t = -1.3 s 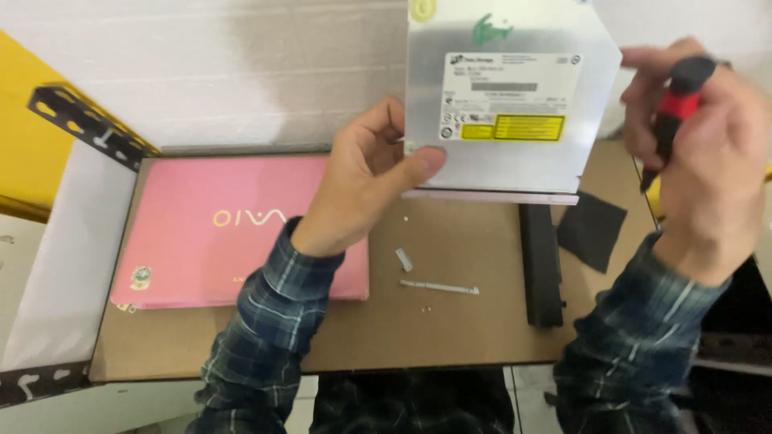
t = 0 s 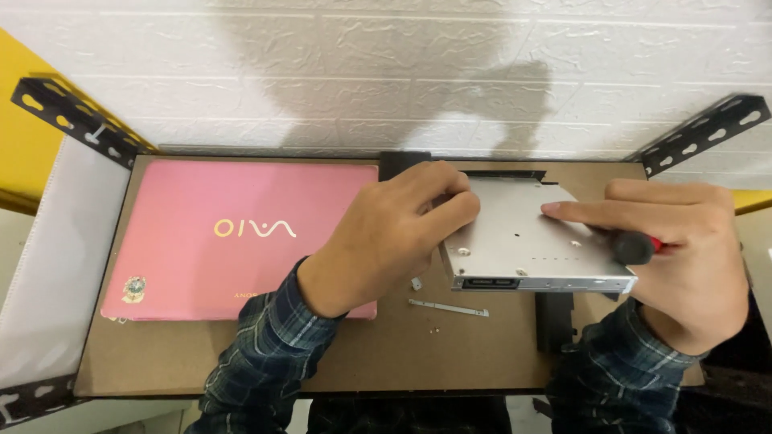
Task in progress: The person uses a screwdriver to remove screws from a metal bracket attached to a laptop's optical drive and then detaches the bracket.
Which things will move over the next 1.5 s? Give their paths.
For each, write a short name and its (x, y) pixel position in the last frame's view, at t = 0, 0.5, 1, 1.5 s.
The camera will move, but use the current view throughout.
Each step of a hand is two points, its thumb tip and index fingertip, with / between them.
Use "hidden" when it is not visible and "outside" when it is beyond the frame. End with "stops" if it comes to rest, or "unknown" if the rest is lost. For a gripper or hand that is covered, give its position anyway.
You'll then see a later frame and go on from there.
silver laptop optical drive: (528, 235) (529, 228) (521, 224) (517, 218)
red and black screwdriver: (637, 246) (691, 228) (680, 275) (678, 268)
left hand: (434, 202)/(456, 216) (436, 184)/(448, 200) (462, 261)/(446, 165) (439, 197)/(445, 222)
right hand: (577, 212)/(548, 209) (590, 272)/(608, 190) (619, 251)/(582, 226) (619, 217)/(582, 211)

